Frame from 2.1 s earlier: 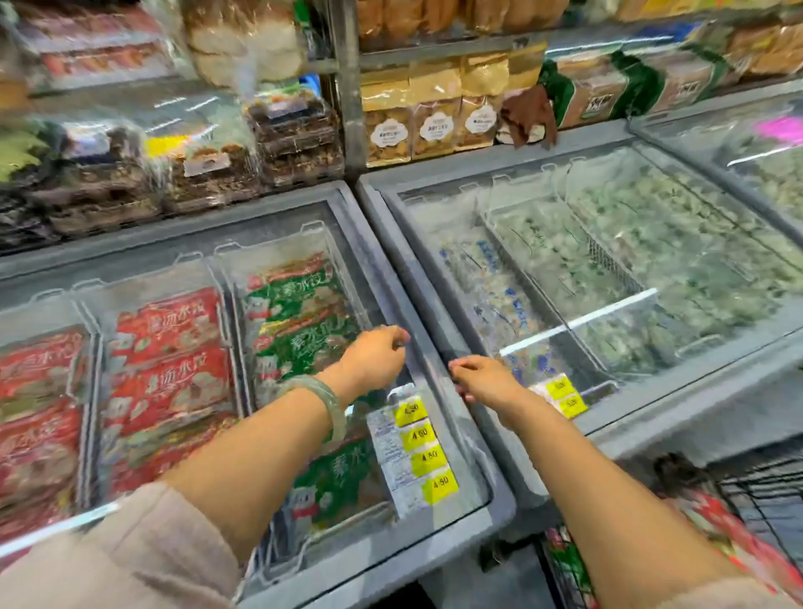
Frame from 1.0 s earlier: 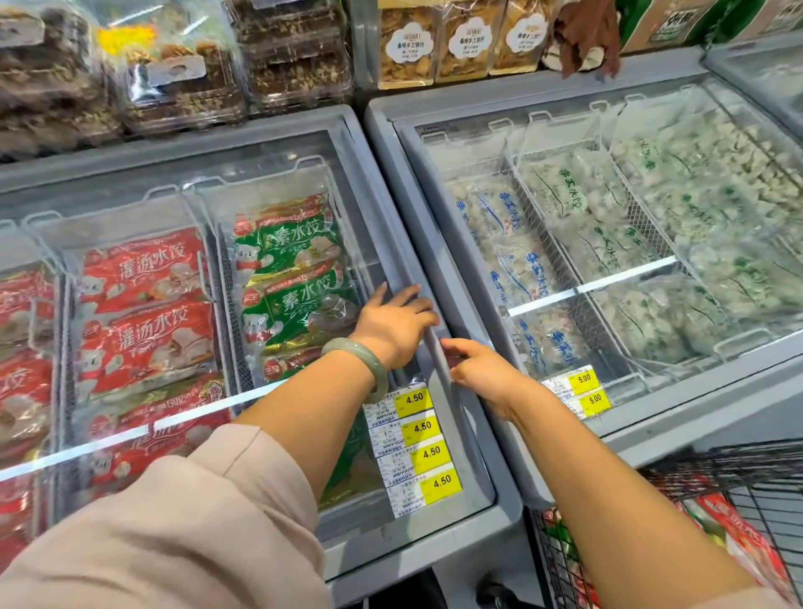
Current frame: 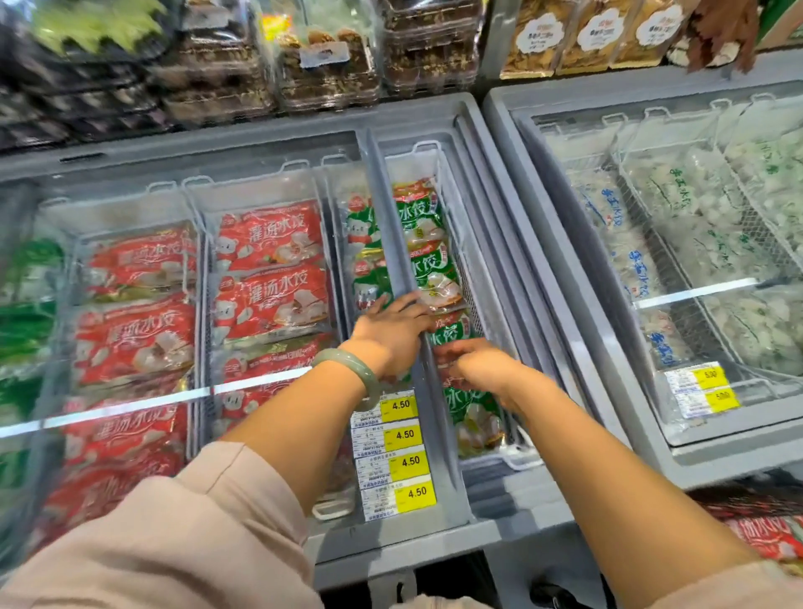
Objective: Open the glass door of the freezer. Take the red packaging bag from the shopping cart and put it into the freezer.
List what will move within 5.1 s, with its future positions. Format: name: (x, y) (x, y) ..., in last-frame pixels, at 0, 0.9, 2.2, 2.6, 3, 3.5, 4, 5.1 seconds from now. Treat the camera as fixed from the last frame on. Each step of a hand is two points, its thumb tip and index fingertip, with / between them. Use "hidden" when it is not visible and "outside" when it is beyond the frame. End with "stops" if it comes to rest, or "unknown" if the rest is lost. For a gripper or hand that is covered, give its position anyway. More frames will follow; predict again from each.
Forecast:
sliding glass freezer door: (226, 339) outside outside hidden hidden hidden hidden hidden
left hand: (404, 338)/(433, 322) (116, 431)/(125, 377) outside (216, 458)/(230, 440) (535, 595)/outside outside outside outside
right hand: (446, 376)/(426, 362) (118, 451)/(116, 418) (147, 438)/(141, 429) (342, 605)/(324, 600) outside outside outside outside

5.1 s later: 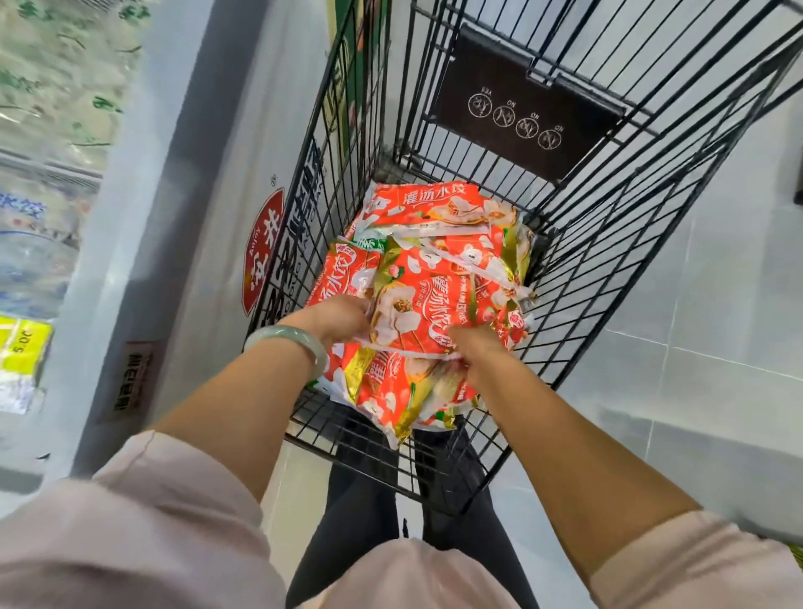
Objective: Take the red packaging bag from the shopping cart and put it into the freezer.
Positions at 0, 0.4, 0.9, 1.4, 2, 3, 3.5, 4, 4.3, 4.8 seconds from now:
red dumpling bag: (423, 311) (403, 318) (339, 467) outside outside outside outside outside outside outside
left hand: (364, 336)/(375, 332) (349, 351)/(340, 346) (200, 341)/(231, 391) outside outside outside outside outside outside outside
right hand: (446, 326)/(447, 330) (455, 321)/(446, 287) (398, 442)/(339, 419) outside outside outside outside outside outside outside

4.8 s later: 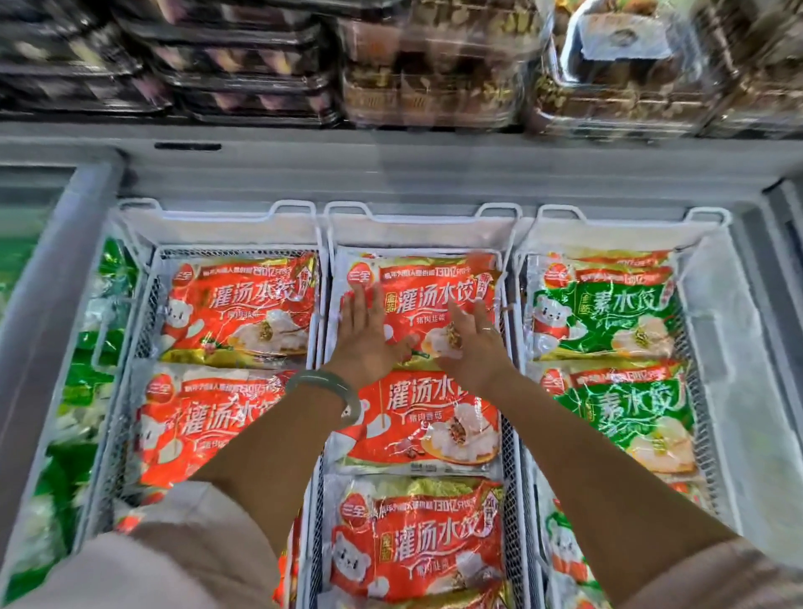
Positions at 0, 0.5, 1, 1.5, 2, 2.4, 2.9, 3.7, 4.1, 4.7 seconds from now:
left hand: (419, 337)/(374, 282) (416, 359)/(374, 290) (478, 478)/(446, 441) outside unknown
right hand: (433, 357)/(450, 295) (446, 359)/(461, 307) (594, 527)/(603, 561) outside unknown

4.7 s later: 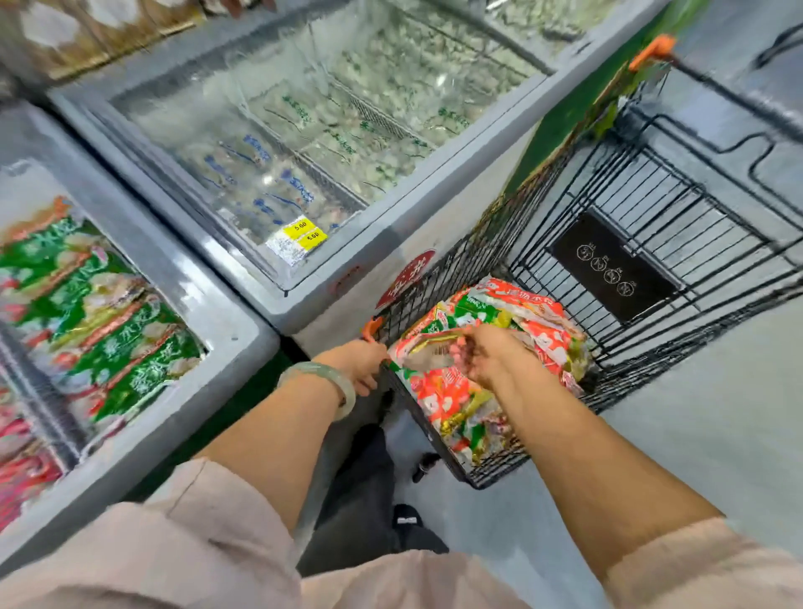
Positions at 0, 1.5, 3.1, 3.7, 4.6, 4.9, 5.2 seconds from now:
red dumpling bag: (427, 344) outside outside outside stops
left hand: (385, 345)/(384, 376) outside outside outside outside (174, 368)/(179, 378) (311, 381)/(315, 391)
right hand: (462, 334)/(456, 338) outside outside outside (168, 459)/(169, 464) (348, 447)/(348, 446) (447, 458)/(449, 458)

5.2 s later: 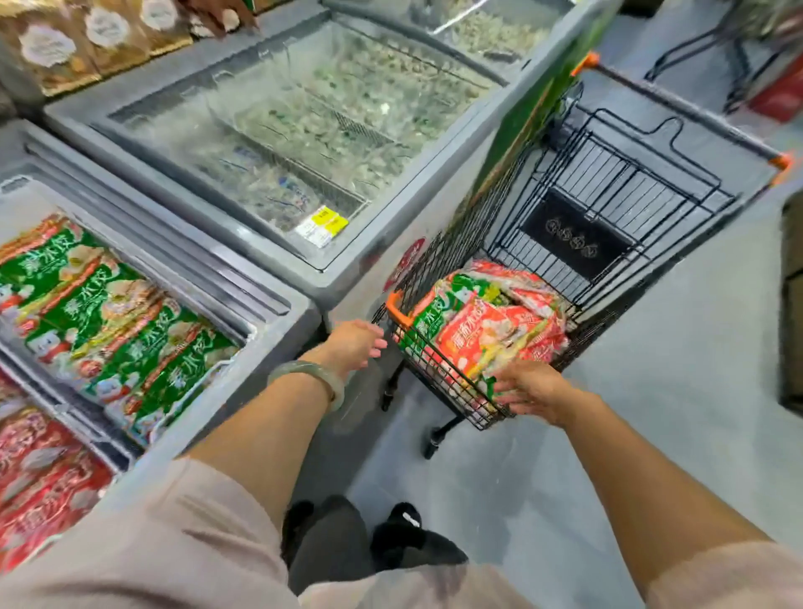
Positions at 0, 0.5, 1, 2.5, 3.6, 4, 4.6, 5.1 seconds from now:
red dumpling bag: (483, 337) (483, 337) (479, 329) (475, 227) (142, 411) (6, 549) (16, 526) outside
left hand: (378, 327)/(385, 333) (432, 289)/(439, 292) (454, 284)/(455, 295) (439, 233)/(444, 237) outside/(57, 497) outside outside outside
right hand: (500, 372)/(496, 379) (511, 326)/(504, 336) (507, 307)/(515, 312) (492, 205)/(486, 212) (137, 386)/(142, 391) (47, 491)/(21, 505) (5, 459)/outside outside/(4, 444)

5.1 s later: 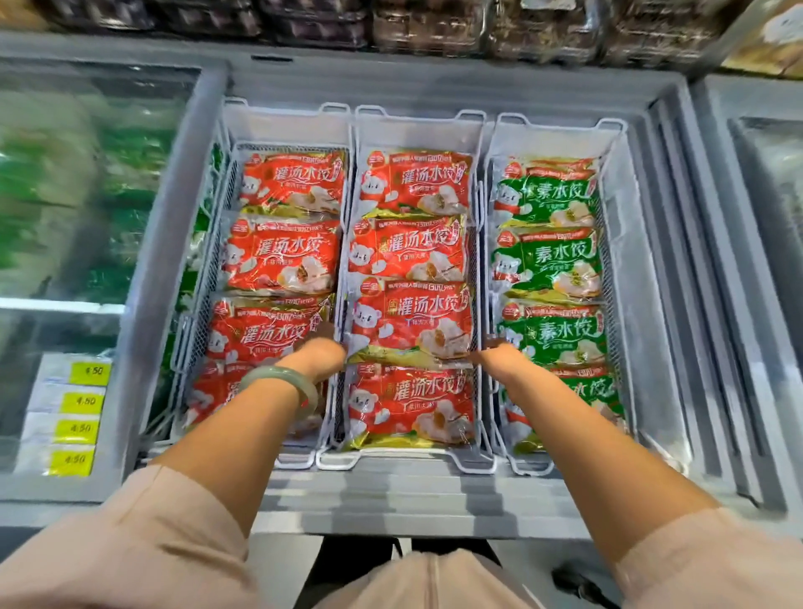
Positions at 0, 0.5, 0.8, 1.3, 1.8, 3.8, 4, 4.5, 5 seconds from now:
left hand: (341, 343)/(333, 356) (387, 352)/(386, 360) (511, 405)/(508, 416) outside outside outside outside outside outside
right hand: (473, 356)/(480, 357) (492, 410)/(482, 413) (599, 514)/(595, 520) outside outside outside outside outside outside

